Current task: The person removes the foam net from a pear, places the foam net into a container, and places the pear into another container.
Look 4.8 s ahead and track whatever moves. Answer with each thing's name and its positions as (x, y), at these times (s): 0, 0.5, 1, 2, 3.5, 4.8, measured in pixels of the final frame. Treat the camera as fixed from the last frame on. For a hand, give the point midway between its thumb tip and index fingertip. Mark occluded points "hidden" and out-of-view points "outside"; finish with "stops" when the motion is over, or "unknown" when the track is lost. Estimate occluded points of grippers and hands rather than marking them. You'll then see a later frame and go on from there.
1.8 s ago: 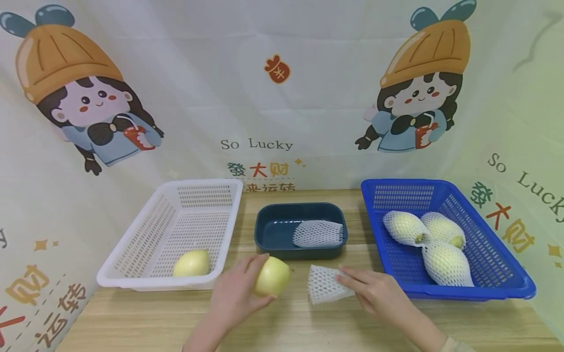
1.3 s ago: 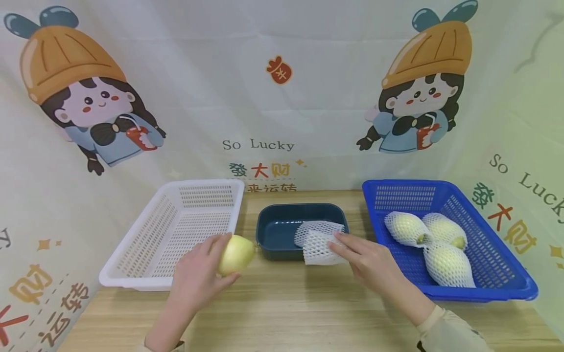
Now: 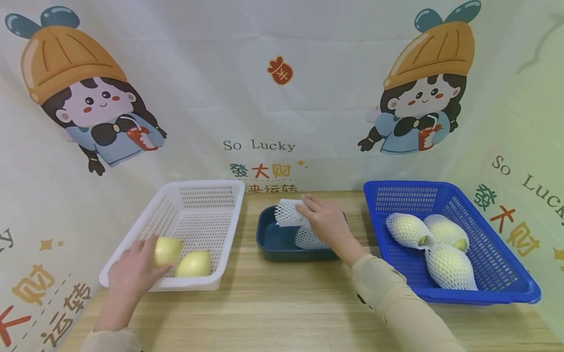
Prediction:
yellow pear: (166, 251) (161, 255) (164, 257) (166, 259) (167, 266) (154, 268)
white foam net: (293, 213) (286, 221) (288, 228) (290, 237) (296, 236) (296, 236)
left hand: (167, 245) (163, 248) (166, 251) (167, 251) (170, 261) (166, 246)
right hand: (294, 207) (286, 213) (286, 219) (284, 235) (288, 248) (309, 225)

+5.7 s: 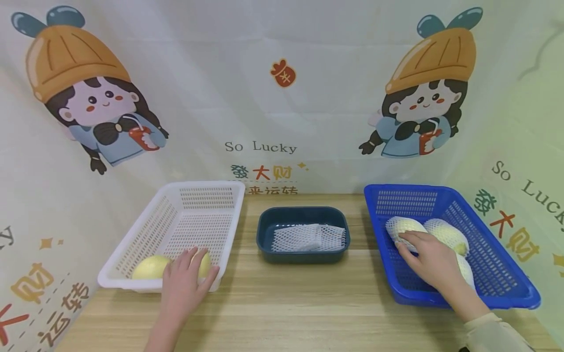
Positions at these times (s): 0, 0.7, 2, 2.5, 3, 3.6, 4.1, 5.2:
yellow pear: (460, 269) (444, 268) (440, 262) (439, 250) (393, 242) (327, 290) (325, 301) (330, 299)
white foam net: (464, 273) (441, 271) (437, 265) (438, 252) (391, 243) (327, 292) (325, 302) (331, 299)
right hand: (383, 236) (418, 258) (418, 257) (418, 242) (376, 237) (317, 284) (315, 295) (326, 291)

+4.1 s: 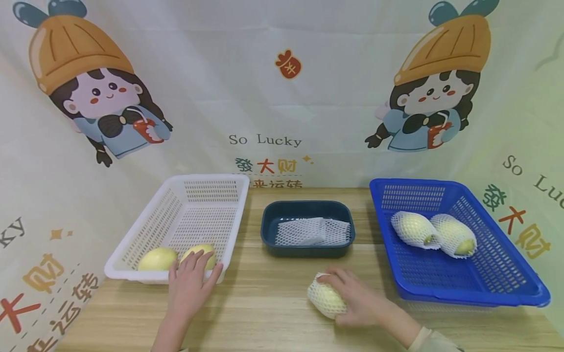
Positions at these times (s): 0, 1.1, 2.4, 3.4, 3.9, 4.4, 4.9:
right hand: (318, 289) (330, 286) (328, 289) (334, 290) (339, 290) (333, 289) (339, 290)

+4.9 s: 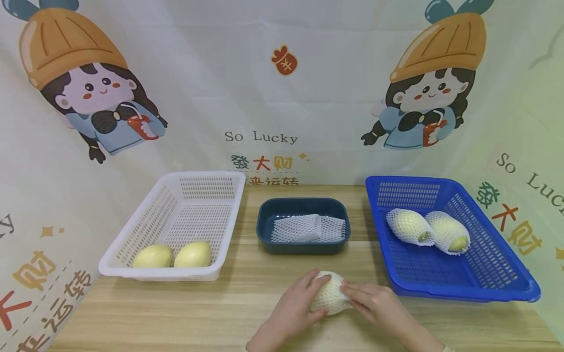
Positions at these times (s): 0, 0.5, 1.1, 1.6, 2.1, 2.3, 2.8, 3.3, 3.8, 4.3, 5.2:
yellow pear: (329, 292) (327, 292) (326, 295) (329, 296) (329, 296) (329, 297) (326, 296) (321, 298) (298, 287) (248, 261) (184, 236)
white foam net: (332, 293) (330, 293) (332, 297) (335, 299) (336, 299) (336, 300) (337, 298) (338, 296) (338, 286) (330, 272) (320, 215)
left hand: (319, 283) (306, 276) (317, 283) (322, 285) (321, 284) (321, 284) (317, 283) (314, 286) (293, 279) (247, 255) (187, 230)
right hand: (334, 287) (332, 286) (331, 287) (333, 289) (336, 288) (337, 287) (340, 286) (342, 283) (344, 274) (337, 261) (325, 211)

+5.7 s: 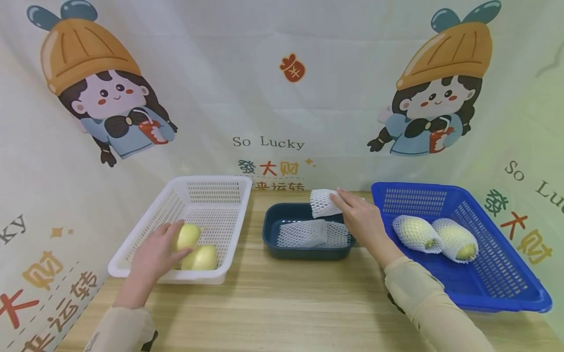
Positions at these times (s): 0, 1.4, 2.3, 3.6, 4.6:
yellow pear: (186, 237) (196, 234) (195, 236) (197, 241) (197, 244)
white foam net: (328, 202) (322, 206) (330, 224) stops
left hand: (188, 230) (197, 227) (197, 229) stops
right hand: (326, 200) (315, 200) (314, 225) (311, 234) (311, 219)

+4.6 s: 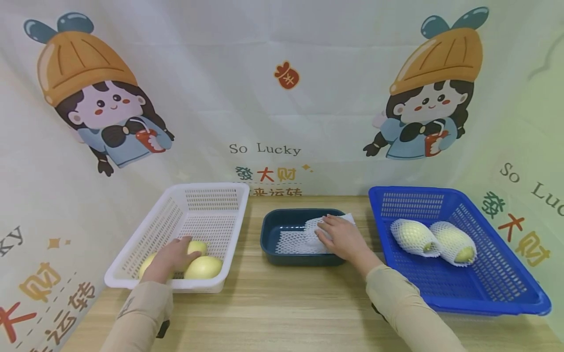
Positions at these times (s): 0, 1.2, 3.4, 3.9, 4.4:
left hand: (196, 240) (217, 250) (218, 259) (217, 260) unknown
right hand: (309, 224) (360, 210) unknown

